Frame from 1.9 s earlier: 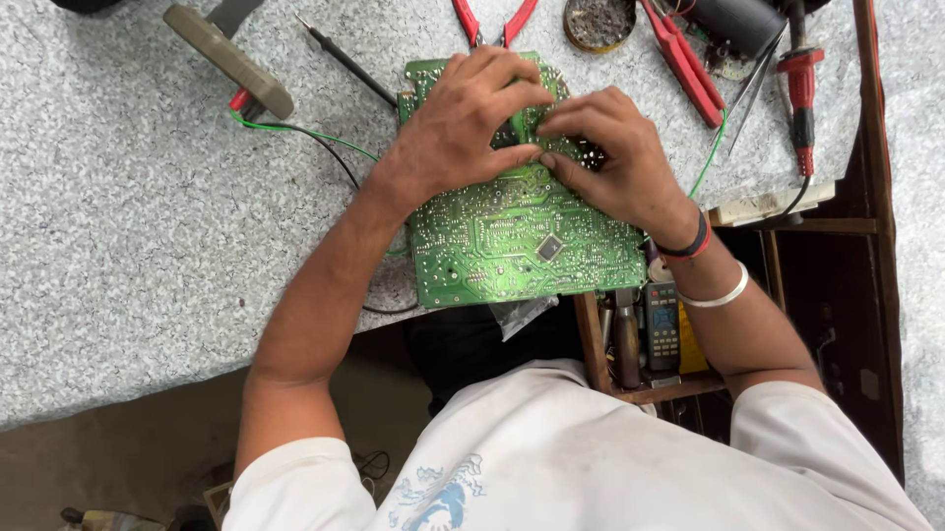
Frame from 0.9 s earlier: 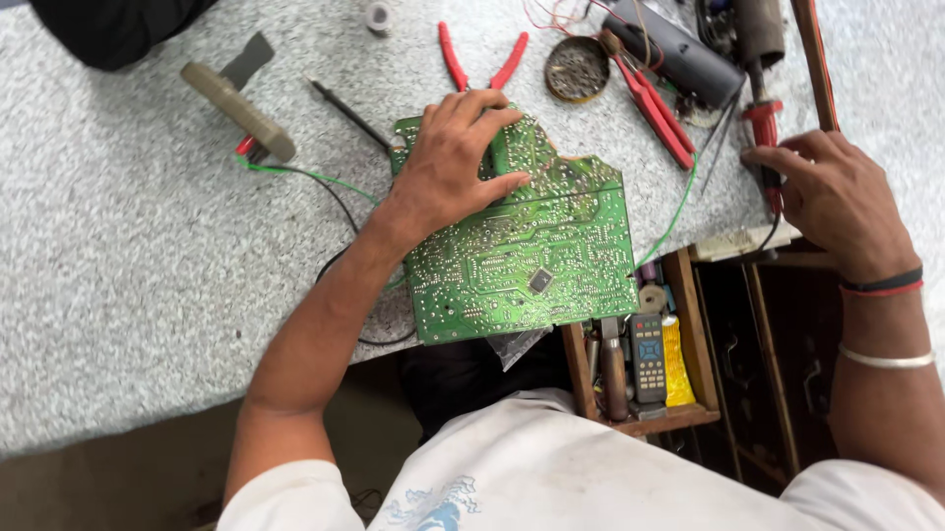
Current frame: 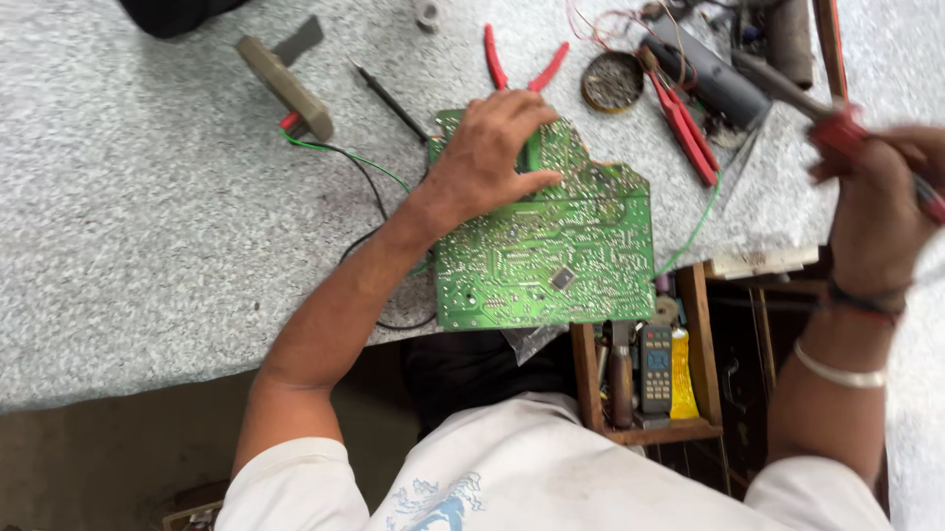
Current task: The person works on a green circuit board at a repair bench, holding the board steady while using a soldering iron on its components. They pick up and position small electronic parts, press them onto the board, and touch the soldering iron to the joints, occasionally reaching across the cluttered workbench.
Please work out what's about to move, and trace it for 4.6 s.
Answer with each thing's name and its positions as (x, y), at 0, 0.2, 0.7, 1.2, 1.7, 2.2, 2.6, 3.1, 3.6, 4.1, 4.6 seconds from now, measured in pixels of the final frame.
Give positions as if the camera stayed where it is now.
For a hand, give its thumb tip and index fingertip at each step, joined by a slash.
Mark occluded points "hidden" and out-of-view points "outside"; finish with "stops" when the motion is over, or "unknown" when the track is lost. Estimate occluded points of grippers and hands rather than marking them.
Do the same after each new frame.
green circuit board: (542, 224) (538, 230) (538, 236) (543, 230) (544, 231) (545, 232) (545, 231) (544, 232) (543, 233) (540, 232) (520, 231)
red-handled soldering iron: (842, 134) (722, 104) (672, 84) (697, 96) (660, 153) (652, 153) (650, 146) (645, 141) (645, 141) (758, 145) (868, 195)
left hand: (561, 187)/(555, 114) (549, 186)/(546, 120) (550, 193)/(547, 124) (557, 195)/(551, 80) (565, 191)/(545, 70) (560, 194)/(543, 67) (570, 198)/(543, 68) (561, 203)/(537, 71) (559, 203)/(537, 74) (555, 203)/(534, 68) (532, 197)/(515, 57)
right hand: (870, 148)/(866, 141) (735, 118)/(738, 96) (679, 107)/(675, 85) (720, 111)/(716, 91) (706, 154)/(687, 149) (682, 166)/(674, 149) (679, 182)/(677, 161) (679, 179)/(667, 158) (680, 182)/(665, 159) (793, 186)/(797, 161) (865, 222)/(879, 212)

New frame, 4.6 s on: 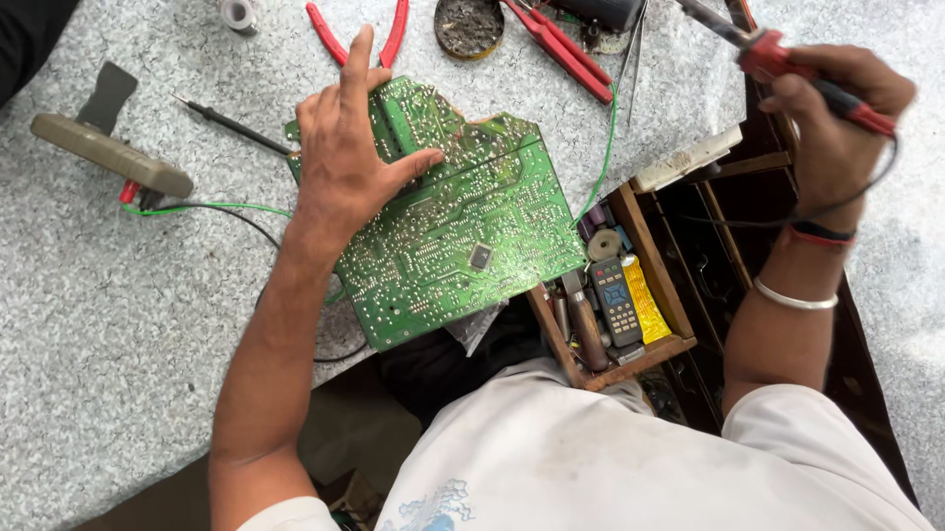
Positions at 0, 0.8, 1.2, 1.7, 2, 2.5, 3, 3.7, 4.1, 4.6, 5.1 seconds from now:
green circuit board: (439, 211) (468, 195) (467, 193) (459, 205) (456, 210) (459, 212) (459, 196) (459, 193) (460, 194) (461, 197) (448, 207)
red-handled soldering iron: (768, 59) (669, 9) stops
left hand: (443, 168)/(358, 28) (447, 160)/(434, 103) (444, 144)/(414, 79) (448, 160)/(403, 52) (448, 166)/(407, 75) (443, 168)/(420, 110) (438, 154)/(415, 101) (438, 151)/(415, 97) (441, 152)/(418, 93) (445, 159)/(418, 67) (427, 164)/(409, 108)
right hand: (781, 81)/(793, 65) (774, 6)/outside (629, 31)/(622, 18) (470, 121)/(424, 98) (471, 130)/(441, 107) (473, 129)/(445, 104) (469, 120)/(440, 98) (470, 117)/(439, 96) (471, 116)/(437, 95) (471, 119)/(431, 95) (464, 125)/(426, 99)

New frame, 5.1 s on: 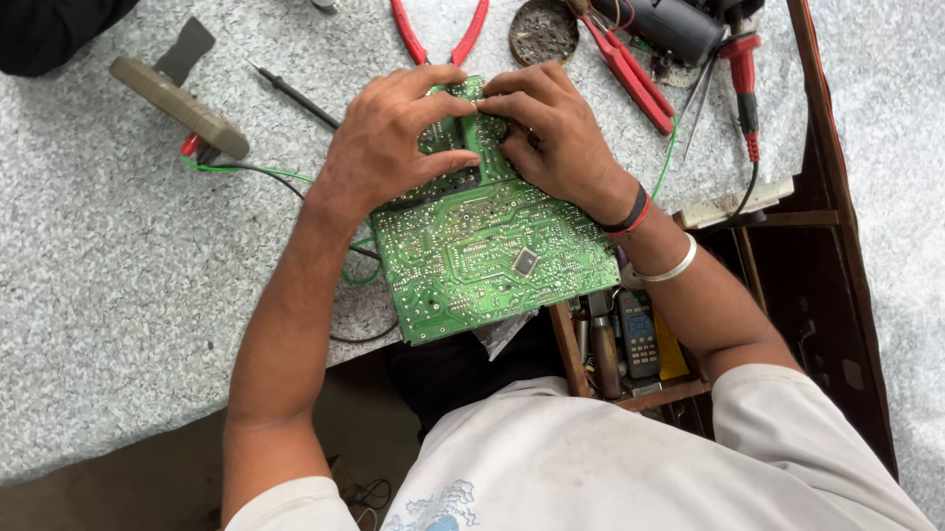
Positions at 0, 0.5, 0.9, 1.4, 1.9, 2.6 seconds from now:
small black electronic component: hidden hidden hidden hidden (652, 57) (506, 139)
left hand: (474, 166)/(468, 109) (462, 174)/(451, 113) (457, 176)/(449, 122) (459, 176)/(449, 121) (468, 165)/(459, 112) (490, 154)/(482, 71)
right hand: (518, 134)/(487, 102) (505, 144)/(481, 118) (650, 55)/(632, 45) (658, 79)/(661, 67) (660, 63)/(666, 60) (514, 145)/(523, 132)

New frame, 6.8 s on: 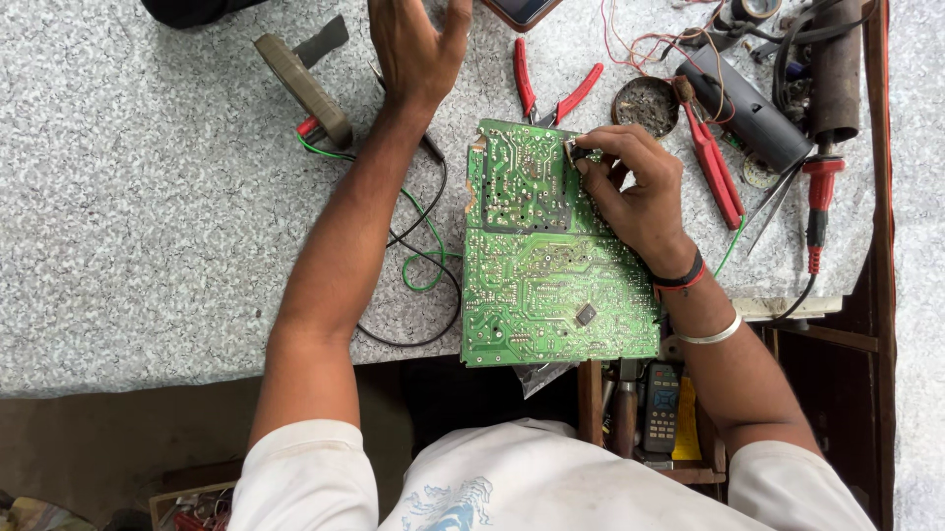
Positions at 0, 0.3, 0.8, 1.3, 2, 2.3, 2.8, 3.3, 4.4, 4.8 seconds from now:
small black electronic component: (576, 150) (576, 151) (577, 153) (589, 143) (607, 129) (603, 130) (602, 135) (603, 128) (591, 134) (586, 130)
right hand: (584, 165)/(582, 141) (583, 165)/(582, 141) (584, 163)/(583, 143) (585, 160)/(592, 144) (610, 139)/(623, 125) (610, 140)/(617, 118) (615, 133)/(615, 119) (610, 135)/(619, 120) (595, 143)/(602, 120) (592, 144)/(598, 130)

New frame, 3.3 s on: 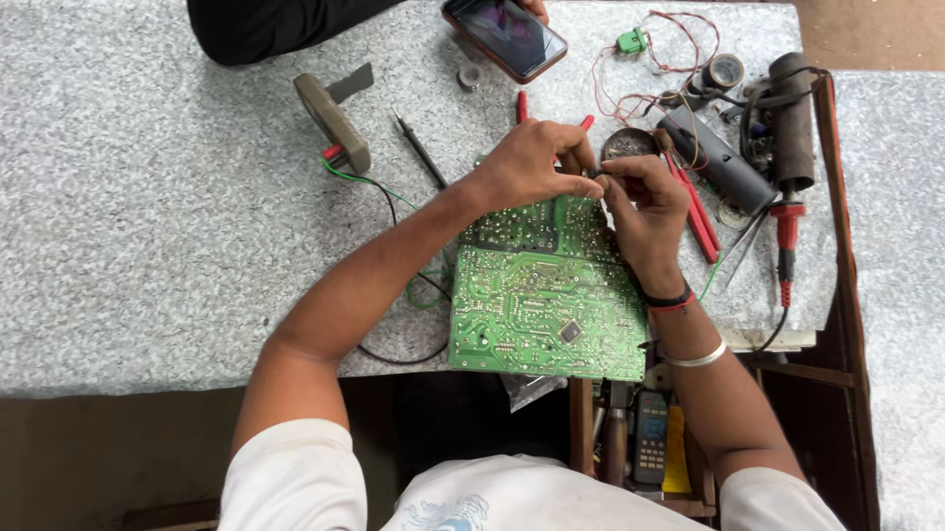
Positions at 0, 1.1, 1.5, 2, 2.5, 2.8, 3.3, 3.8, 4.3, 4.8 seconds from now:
small black electronic component: (594, 173) (583, 178) (579, 174) (574, 177) (576, 181) (584, 181) (586, 178) (587, 179) (588, 179) (580, 179)
left hand: (598, 195)/(585, 167) (584, 203)/(576, 175) (577, 201)/(576, 168) (572, 195)/(583, 164) (581, 208)/(569, 179) (590, 205)/(572, 177) (587, 205)/(585, 172) (588, 206)/(580, 175) (591, 205)/(578, 177) (579, 194)/(588, 168)
right hand: (600, 180)/(608, 167) (586, 186)/(593, 166) (584, 187)/(589, 175) (579, 187)/(585, 174) (581, 189)/(587, 171) (591, 188)/(596, 175) stops

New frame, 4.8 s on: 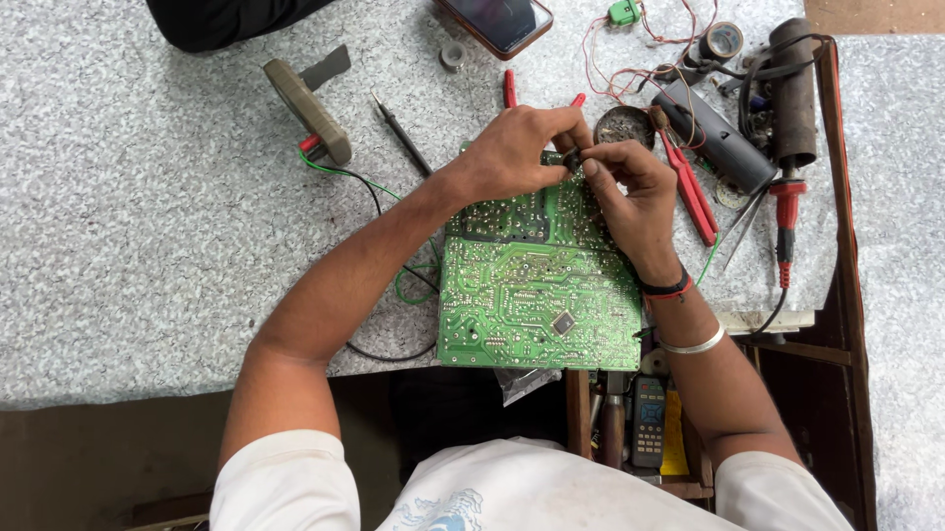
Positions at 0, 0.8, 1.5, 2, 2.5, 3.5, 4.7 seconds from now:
left hand: (572, 176)/(581, 148) (572, 183)/(575, 154) (572, 181)/(574, 154) (573, 180)/(575, 152) (576, 176)/(567, 152) (569, 176)/(566, 149) (572, 176)/(595, 103)

